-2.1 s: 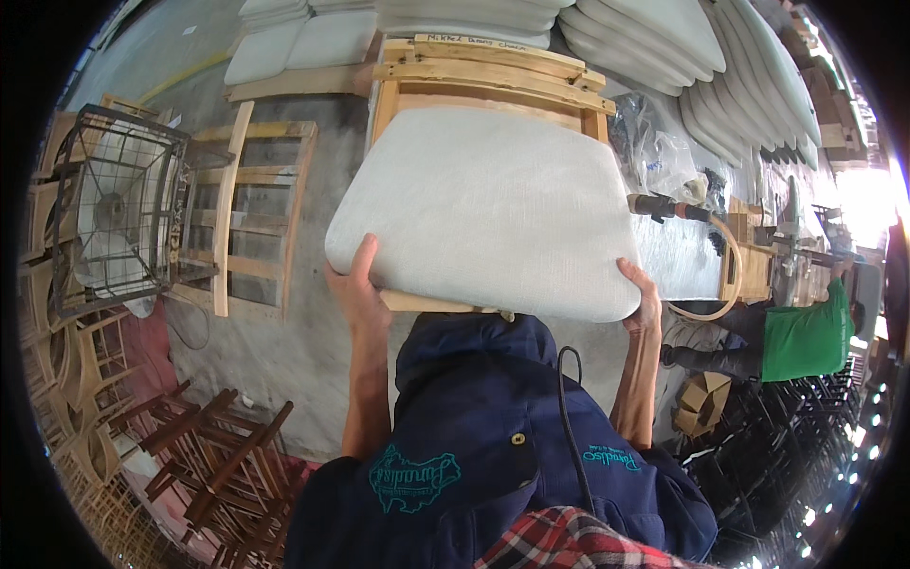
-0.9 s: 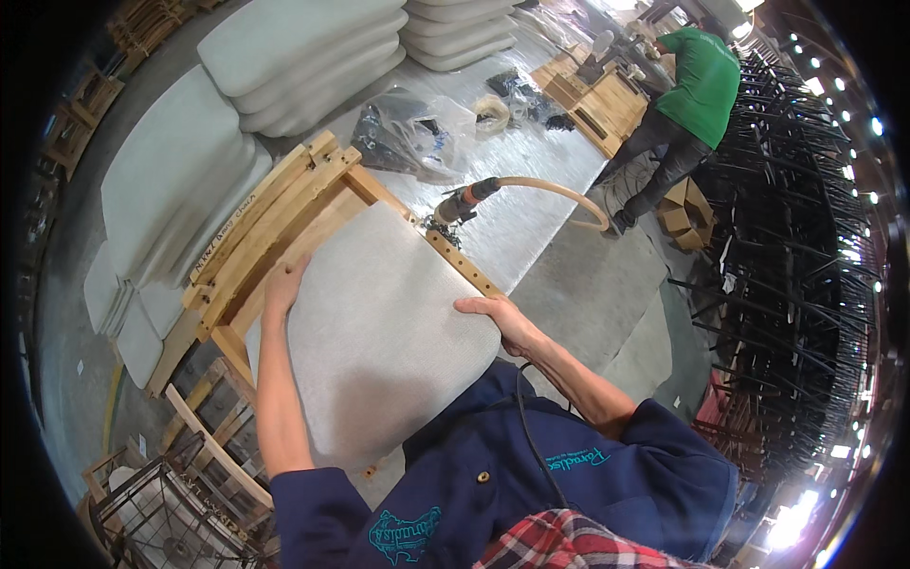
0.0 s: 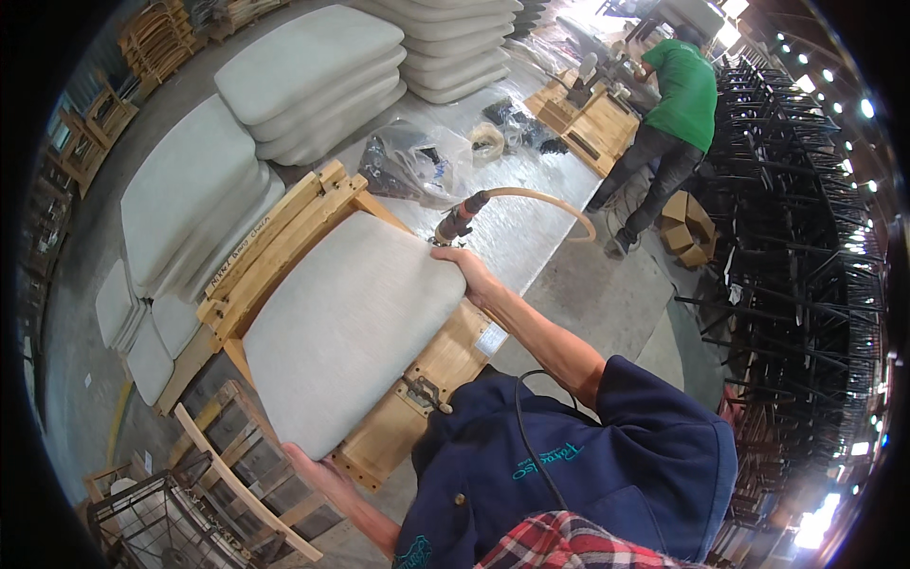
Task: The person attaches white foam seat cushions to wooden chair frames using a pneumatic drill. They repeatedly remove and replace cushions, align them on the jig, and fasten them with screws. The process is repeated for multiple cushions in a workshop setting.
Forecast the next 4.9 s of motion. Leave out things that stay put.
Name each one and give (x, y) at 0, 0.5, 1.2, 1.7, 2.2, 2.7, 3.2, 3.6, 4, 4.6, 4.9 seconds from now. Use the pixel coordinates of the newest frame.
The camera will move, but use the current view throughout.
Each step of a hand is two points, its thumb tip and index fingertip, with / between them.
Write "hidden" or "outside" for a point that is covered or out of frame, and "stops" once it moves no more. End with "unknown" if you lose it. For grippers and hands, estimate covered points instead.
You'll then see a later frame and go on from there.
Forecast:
white seat cushion: (348, 327) (330, 333) (336, 327) (337, 321) (341, 327) (344, 331) (348, 339) (345, 340) (342, 349) stops
left hand: (281, 449)/(282, 431) (283, 420)/(285, 406) (298, 412)/(299, 402) (357, 385)/(350, 381) (359, 383)/(349, 380) (360, 385)/(339, 389) (329, 361)/(285, 357) (330, 391)/(297, 407) (380, 374)/(366, 375) (380, 370)/(355, 379) (383, 371)/(358, 382)
right hand: (432, 251)/(424, 261) (424, 247)/(419, 249) (419, 250)/(417, 250) (418, 283)/(410, 277) (416, 305)/(417, 287) (418, 315)/(428, 295) (371, 307)/(361, 261) (369, 316)/(358, 266) (368, 369)/(347, 324) (363, 360)/(349, 320) (355, 363)/(349, 329)

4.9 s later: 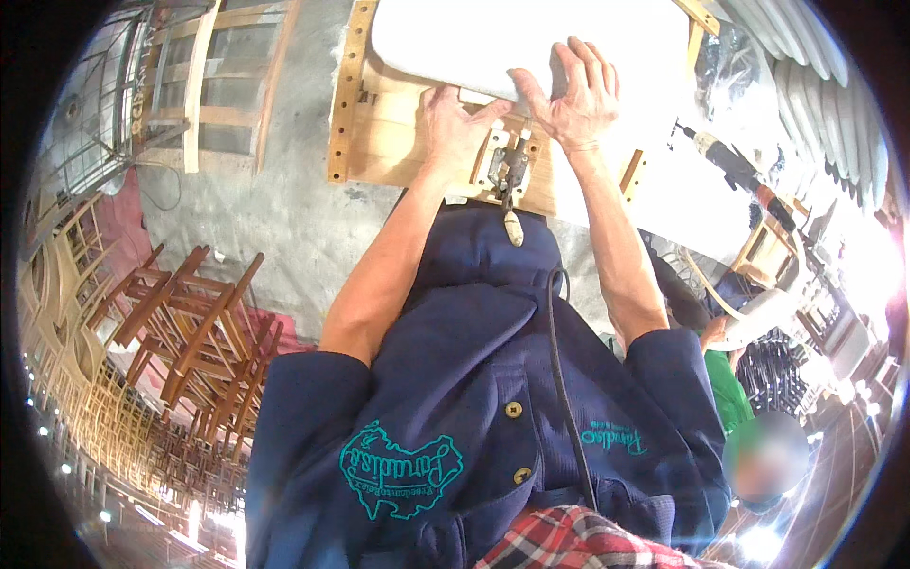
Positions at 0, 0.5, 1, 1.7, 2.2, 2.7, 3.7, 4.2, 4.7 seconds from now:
white seat cushion: (519, 40) (527, 27) (530, 21) (538, 14) (540, 20) (531, 39) outside stops
left hand: (512, 105)/(468, 76) (510, 100)/(437, 56) (499, 104)/(407, 64) (467, 31)/outside (531, 69)/(512, 27) (531, 71)/(520, 21) (509, 41)/outside (499, 42)/outside (508, 2)/outside
right hand: (514, 68)/(558, 45) (535, 24)/outside (528, 20)/outside (597, 81)/(627, 68) (598, 115)/(617, 100) (453, 210)/(482, 185) (571, 68)/(619, 52) outside/(645, 0) (695, 157)/(691, 150)

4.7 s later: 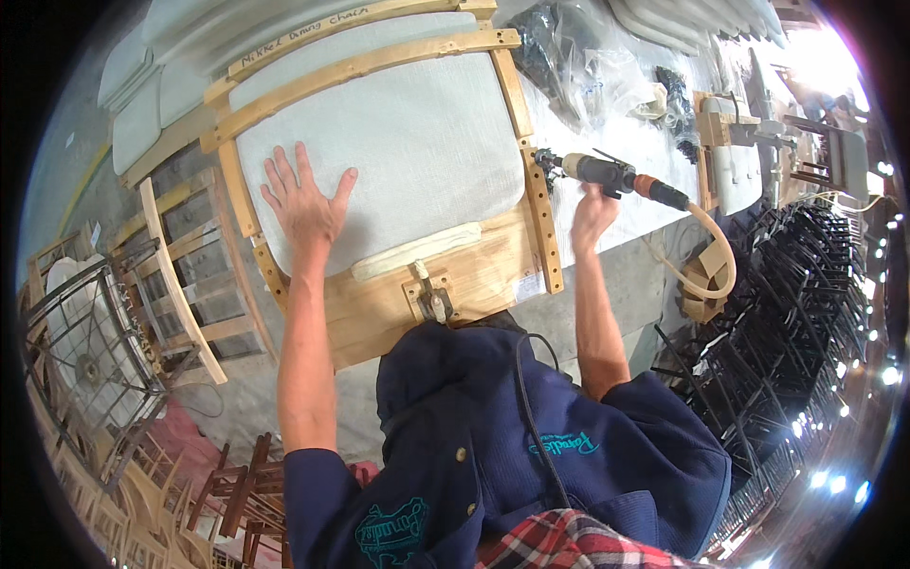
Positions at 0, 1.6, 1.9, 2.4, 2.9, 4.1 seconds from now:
small black clip: hidden (592, 96) (561, 97) (486, 103) (370, 130) (370, 130)
small black clip: hidden (590, 102) (560, 104) (489, 114) (378, 144) (378, 144)
left hand: (353, 173)/(297, 143) (355, 182)/(299, 149) (358, 176)/(303, 147) (358, 164)/(303, 137) (360, 166)/(305, 140) (367, 154)/(312, 132)
right hand: (588, 175)/(584, 169) (590, 88)/(587, 84) (619, 156)/(624, 149) (396, 137)/(388, 124) (588, 186)/(589, 177) (605, 82)/(608, 78)

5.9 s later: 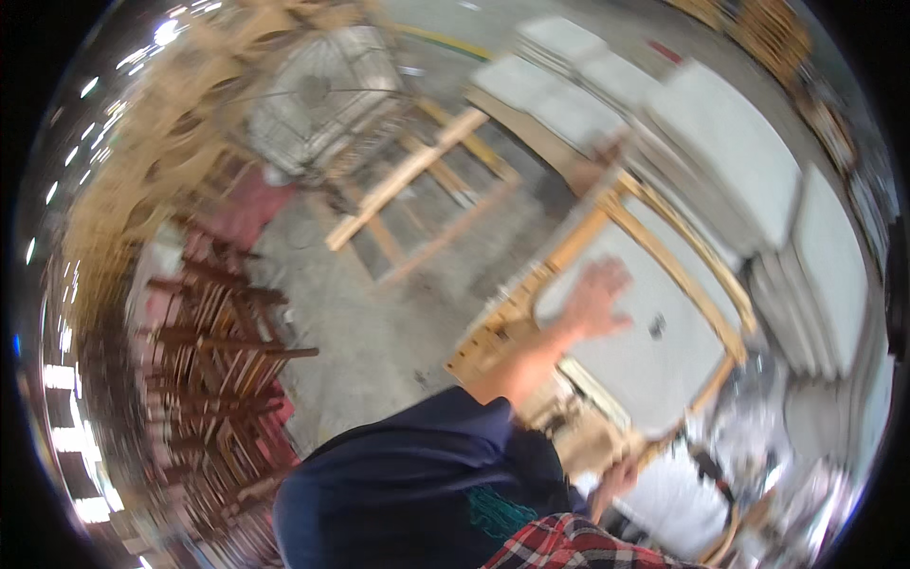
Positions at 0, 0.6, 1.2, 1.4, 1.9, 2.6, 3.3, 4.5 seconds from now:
pneumatic drill with hose: (710, 469) (710, 469) (710, 469) (709, 461) (723, 469) (699, 491) (711, 516) (711, 446)
right hand: (626, 460)/(624, 456) (646, 348)/(636, 359) (670, 459)/(676, 466) (691, 444)/(707, 450) (718, 442)/(729, 445) (697, 466)/(704, 470) (718, 487)/(724, 489) (704, 415)/(715, 417)

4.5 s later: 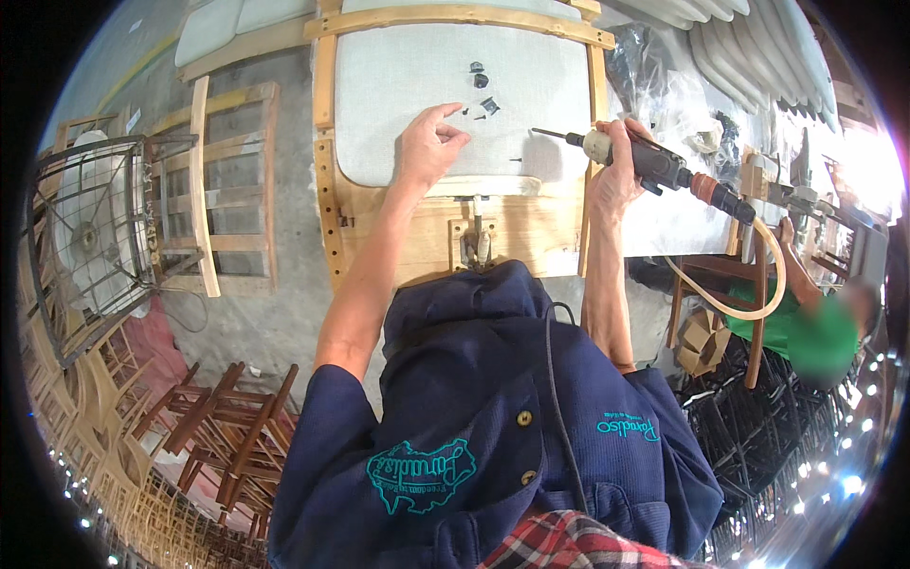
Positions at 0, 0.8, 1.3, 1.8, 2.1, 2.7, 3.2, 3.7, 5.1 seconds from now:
pneumatic drill with hose: (650, 161) (718, 253) (714, 262) (686, 241) (667, 201) (636, 164) stops
small black clip: (476, 67) (476, 67) (476, 67) (476, 67) (476, 67) (475, 70) (469, 26) hidden (469, 26)
left hand: (469, 136)/(459, 110) (586, 179)/(580, 175) (572, 156)/(570, 137) (484, 163)/(478, 148) (483, 131)/(474, 120) (477, 69)/(470, 61) (474, 32)/(463, 23) (476, 30)/(464, 8) (495, 83)/(471, 73)
right hand: (613, 125)/(629, 120) (702, 207)/(712, 206) (699, 218)/(709, 217) (669, 204)/(681, 204) (641, 162)/(658, 159) (596, 130)/(611, 125) stops

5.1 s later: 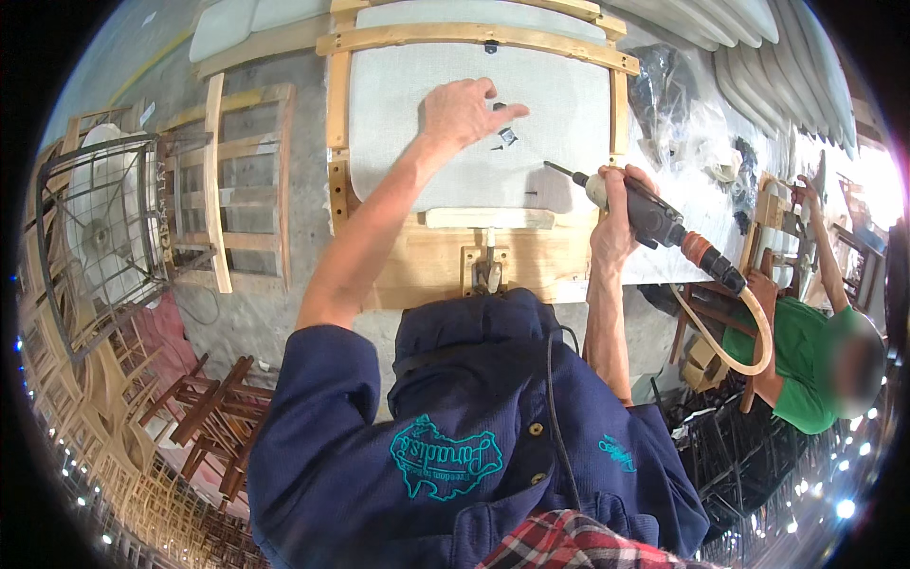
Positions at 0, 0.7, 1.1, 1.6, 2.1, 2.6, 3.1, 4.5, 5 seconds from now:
pneumatic drill with hose: (650, 216) (645, 213) (645, 212) (647, 212) (673, 236) (681, 251) (691, 254) (688, 290) (682, 289)
small black clip: (499, 107) (383, 54) (385, 53) (388, 51) stops
small black clip: (508, 137) (508, 137) (508, 137) (508, 137) (508, 137) (564, 68) hidden (581, 66) (581, 66)
small black screw: (496, 148) (496, 148) (496, 148) (496, 148) (496, 148) (496, 148) hidden (527, 151) (527, 199)
left hand: (514, 107)/(489, 94) (395, 57)/(383, 51) (392, 49)/(367, 24) (398, 51)/(374, 25) (506, 125)/(498, 110) (564, 76)/(556, 70) (570, 61)/(569, 45) (534, 156)/(528, 151) (526, 201)/(534, 200)
right hand: (611, 175)/(628, 168) (606, 176)/(622, 168) (608, 175)/(626, 167) (610, 174)/(628, 166) (645, 190)/(661, 184) (651, 202)/(669, 196) (666, 210)/(684, 209) (665, 237)/(686, 229) (661, 251)/(675, 234)

